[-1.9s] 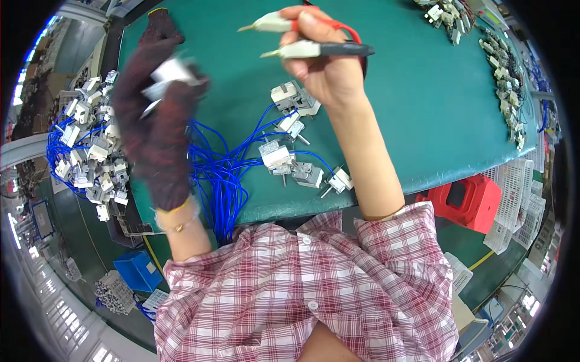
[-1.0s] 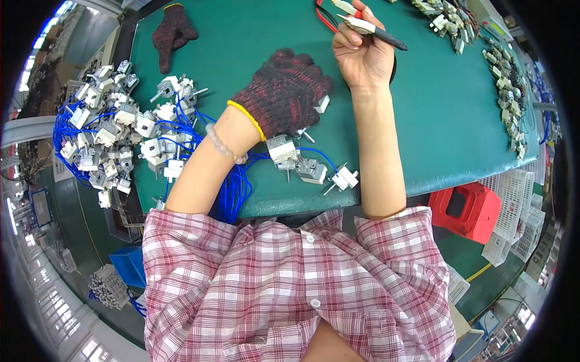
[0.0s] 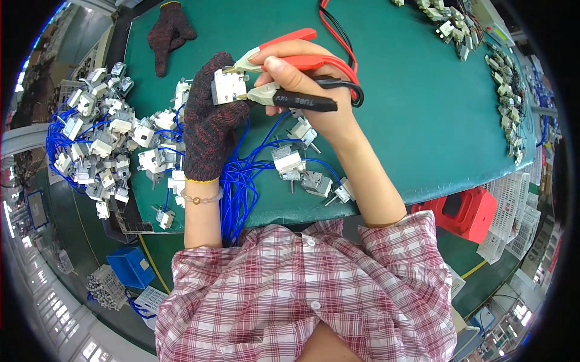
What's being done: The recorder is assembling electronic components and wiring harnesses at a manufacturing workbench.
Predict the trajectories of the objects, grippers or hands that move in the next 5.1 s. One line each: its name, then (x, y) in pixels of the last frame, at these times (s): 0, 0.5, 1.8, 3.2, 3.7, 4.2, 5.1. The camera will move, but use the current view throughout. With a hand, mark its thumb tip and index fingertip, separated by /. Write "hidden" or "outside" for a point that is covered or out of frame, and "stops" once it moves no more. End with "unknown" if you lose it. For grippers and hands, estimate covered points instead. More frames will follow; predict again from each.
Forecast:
red and black test probes: (292, 80) (285, 78) (345, 35) (281, 78) (279, 77) (283, 76) (279, 82)
white timer switch with blue wire: (229, 87) (232, 86) (236, 68) stops
white timer switch with blue wire: hidden hidden (298, 99) (246, 85) stops
left hand: (248, 106)/(224, 66) (243, 105)/(225, 67) (305, 116)/(298, 86) (266, 96)/(243, 67) (265, 96)/(247, 68) (267, 95)/(243, 66) (263, 92)/(244, 65)
right hand: (274, 60)/(256, 61) (261, 62)/(252, 59) (350, 19)/(327, 14) (258, 68)/(255, 65) stops

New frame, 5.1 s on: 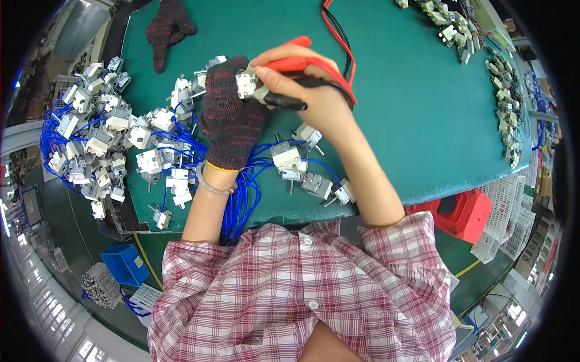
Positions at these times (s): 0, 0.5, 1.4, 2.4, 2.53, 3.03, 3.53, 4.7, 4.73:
red and black test probes: (285, 81) (364, 37) (348, 38) (314, 75) (307, 82) (305, 81) (296, 78) (364, 36) (364, 35)
white timer switch with blue wire: (246, 84) (218, 86) stops
white timer switch with blue wire: (308, 135) (308, 135) (280, 104) (252, 91) (264, 94) (269, 92) (262, 91) (204, 94) (204, 94)
left hand: (266, 90)/(247, 62) (232, 104)/(216, 77) (278, 131)/(286, 81) (272, 113)/(252, 65) (281, 112)/(262, 65) (283, 108)/(269, 66) (274, 106)/(261, 68) (237, 156)/(250, 130) (242, 159)/(259, 132)
right hand: (263, 69)/(258, 65) (372, 22)/(357, 19) (348, 23)/(331, 20) (303, 59)/(290, 67) (287, 73)/(278, 71) (281, 84)/(278, 77) (270, 84)/(269, 77) (363, 19)/(348, 18) (362, 18)/(347, 17)

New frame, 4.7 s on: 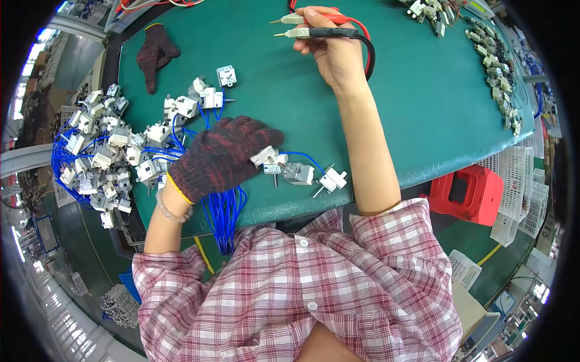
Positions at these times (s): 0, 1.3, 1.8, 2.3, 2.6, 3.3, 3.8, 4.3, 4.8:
red and black test probes: (317, 26) (237, 100) (235, 101) (235, 101) (237, 101) (287, 40) (353, 26) (326, 24) (313, 31)
white timer switch with blue wire: (264, 156) (207, 113) (207, 113) (208, 114) (207, 114) (174, 121) stops
white timer switch with blue wire: (333, 179) (333, 179) (333, 179) (333, 179) (333, 179) (333, 179) (325, 123) (223, 84) (209, 86)
left hand: (233, 161)/(243, 135) (227, 125)/(208, 92) (228, 124)/(206, 92) (227, 122)/(206, 90) (228, 121)/(206, 91) (263, 153)/(265, 108) (316, 150)/(318, 115) (250, 105)/(213, 58) (185, 69)/(212, 58)
right hand: (310, 11)/(299, 14) (215, 107)/(213, 99) (211, 106)/(212, 100) (212, 106)/(211, 99) (212, 108)/(210, 102) (280, 24)/(264, 22) (353, 11)/(341, 3) (332, 15)/(315, 5) (307, 16)/(291, 12)

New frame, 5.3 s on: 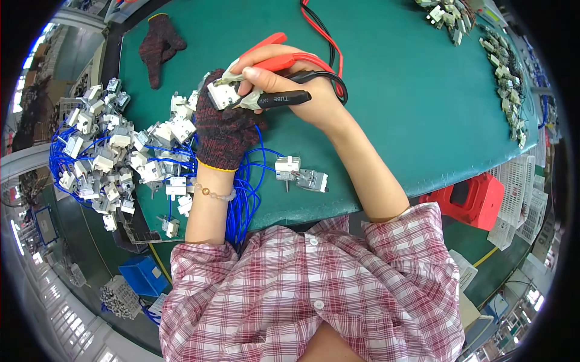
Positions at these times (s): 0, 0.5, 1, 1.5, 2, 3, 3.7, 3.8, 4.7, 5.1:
red and black test probes: (272, 80) (269, 77) (274, 79) (268, 88) (326, 35) (304, 55) (275, 84) (274, 84) (281, 80) (279, 81)
white timer switch with blue wire: (224, 93) (227, 94) (231, 96) (231, 94) (213, 79) (176, 99) stops
white timer switch with blue wire: (313, 181) (313, 181) (313, 181) (313, 181) (313, 181) (228, 99) (228, 111) (228, 110) (241, 105) (239, 104)
white timer switch with blue wire: (287, 168) (287, 168) (287, 168) (287, 168) (287, 168) (260, 148) (294, 155) stops
left hand: (259, 99)/(238, 79) (261, 96)/(254, 81) (261, 98)/(247, 78) (263, 104)/(243, 82) (208, 80)/(217, 51) (209, 97)/(233, 86) (215, 109)/(226, 90) (208, 108)/(224, 89) (232, 103)/(241, 87) (225, 103)/(234, 84)
right hand: (249, 71)/(235, 72) (250, 63)/(236, 67) (253, 67)/(243, 69) (243, 83)/(240, 74) (322, 17)/(300, 17) (295, 33)/(271, 42) (253, 79)/(239, 76) (254, 79)/(239, 76) (260, 82)/(252, 74) (254, 85)/(249, 78)

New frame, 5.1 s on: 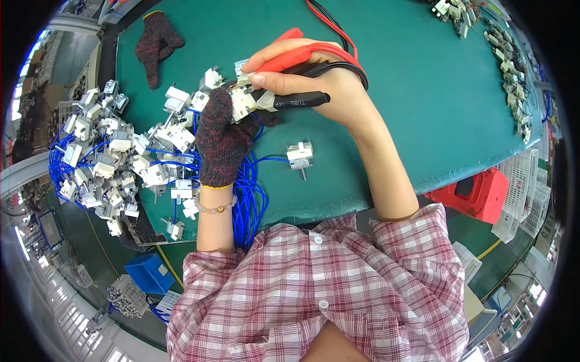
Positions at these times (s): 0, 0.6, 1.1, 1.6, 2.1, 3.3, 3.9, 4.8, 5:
red and black test probes: (285, 80) (280, 81) (309, 45) (322, 35) (325, 29) (269, 84) (252, 100) (245, 112) (244, 113)
white timer switch with blue wire: (241, 102) (232, 107) (309, 182) (265, 136) (230, 100) hidden hidden hidden hidden
white timer switch with blue wire: (300, 154) (300, 154) (300, 154) (300, 154) (300, 154) (209, 118) (204, 123) stops
left hand: (226, 103)/(235, 82) (206, 105)/(223, 87) (212, 166)/(194, 148) (293, 175)/(301, 139) (210, 61)/(213, 35) (224, 125)/(206, 99) (230, 120)/(206, 95) (232, 124)/(205, 101) (233, 125)/(205, 101)
right hand: (258, 84)/(252, 76) (251, 83)/(240, 75) (290, 28)/(272, 27) (306, 19)/(292, 19) (308, 14)/(295, 13) (249, 72)/(231, 78) (244, 87)/(229, 87) (237, 102)/(225, 102) (235, 103)/(224, 103)

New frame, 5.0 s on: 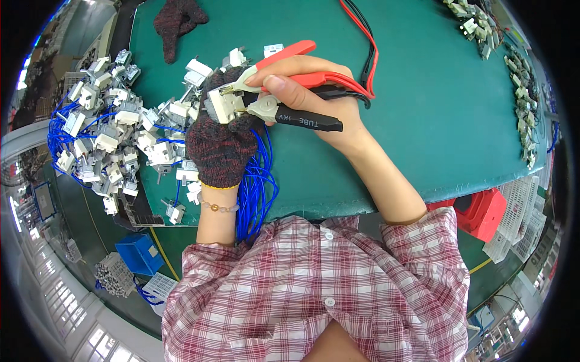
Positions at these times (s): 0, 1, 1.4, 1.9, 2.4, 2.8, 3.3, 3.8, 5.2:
red and black test probes: (290, 95) (287, 101) (346, 80) (397, 67) outside outside stops
white timer switch with blue wire: (225, 105) (229, 114) (230, 108) (278, 109) (288, 99) stops
left hand: (253, 109)/(226, 81) (269, 115)/(233, 79) (271, 114)/(239, 79) (253, 149)/(250, 118) (206, 208)/(204, 192) (184, 209)/(176, 190) (179, 222)/(184, 204) (189, 220)/(180, 209) (261, 206)/(266, 205)
right hand: (269, 85)/(255, 83) (265, 105)/(257, 86) unknown

